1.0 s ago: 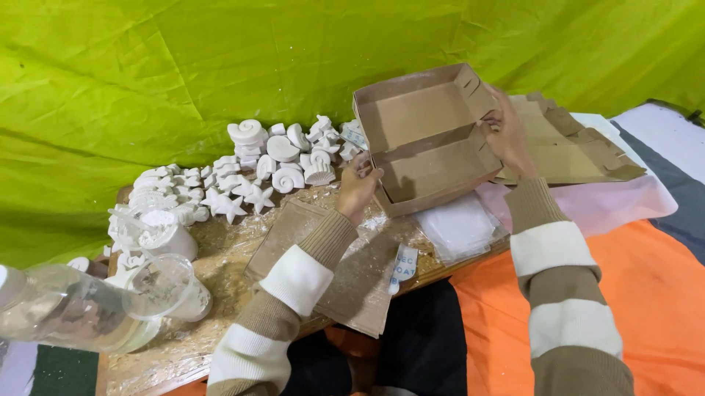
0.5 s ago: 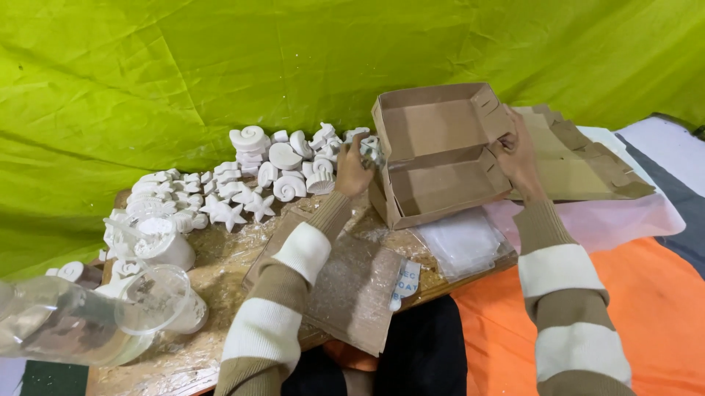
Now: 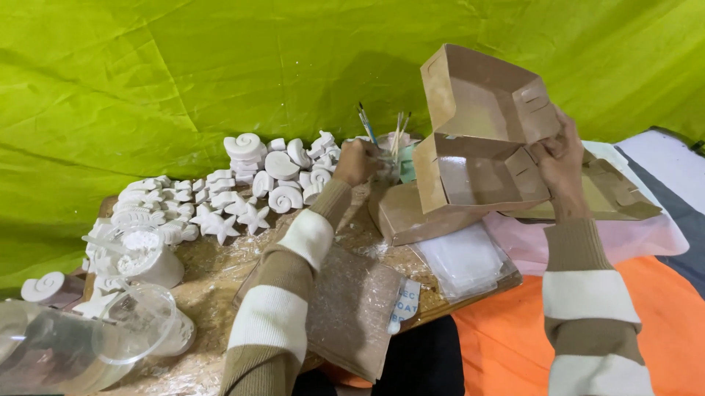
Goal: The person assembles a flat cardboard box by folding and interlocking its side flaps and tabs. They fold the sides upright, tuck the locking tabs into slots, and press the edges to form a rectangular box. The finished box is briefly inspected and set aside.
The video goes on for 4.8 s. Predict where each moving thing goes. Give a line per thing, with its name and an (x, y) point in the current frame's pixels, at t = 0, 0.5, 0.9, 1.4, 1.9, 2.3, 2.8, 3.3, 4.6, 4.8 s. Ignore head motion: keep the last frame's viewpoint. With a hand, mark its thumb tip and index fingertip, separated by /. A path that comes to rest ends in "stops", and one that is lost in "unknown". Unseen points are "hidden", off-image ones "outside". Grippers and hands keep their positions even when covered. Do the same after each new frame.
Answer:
open brown cardboard box: (485, 137) (478, 141) (491, 132) (477, 141) (439, 159) (432, 163) stops
clear cup with paintbrushes and sticks: (386, 154) (386, 124) (401, 156) (398, 154) hidden hidden hidden hidden hidden hidden
plaster-dusted flat cardboard sheet: (331, 303) (331, 303) (331, 303) (331, 303) (331, 303) (331, 303) (331, 303) (331, 303) (311, 308) (308, 305)
left hand: (382, 167)/(379, 155) (382, 137)/(379, 127) (390, 168)/(390, 156) (387, 148)/(391, 155) (381, 147)/(383, 135) (339, 127)/(344, 132) (371, 135)/(337, 128) (318, 124)/(319, 120) (286, 387)/(288, 370) (289, 378)/(288, 367)
right hand: (533, 148)/(551, 107) (529, 151)/(545, 110) (536, 151)/(551, 109) (526, 152)/(543, 113) (493, 148)/(499, 113) (482, 148)/(492, 118) (416, 224)/(418, 210) (300, 385)/(302, 355) (372, 357)/(351, 350) (373, 349)/(355, 346)

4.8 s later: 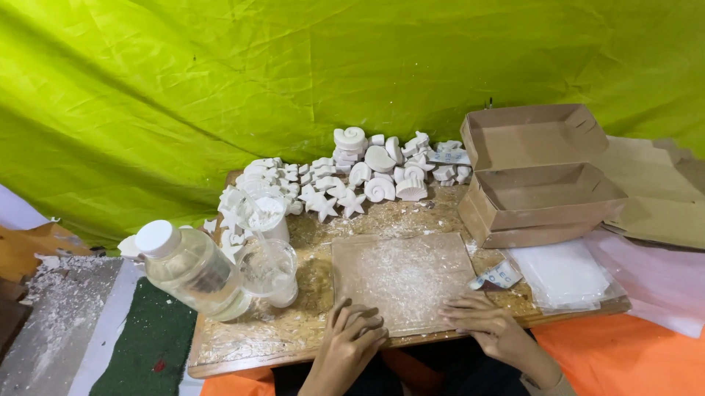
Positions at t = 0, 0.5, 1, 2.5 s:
right hand: (460, 336)/(444, 328) (453, 190)/(440, 188) (437, 172)/(436, 173) (386, 189)/(379, 147)

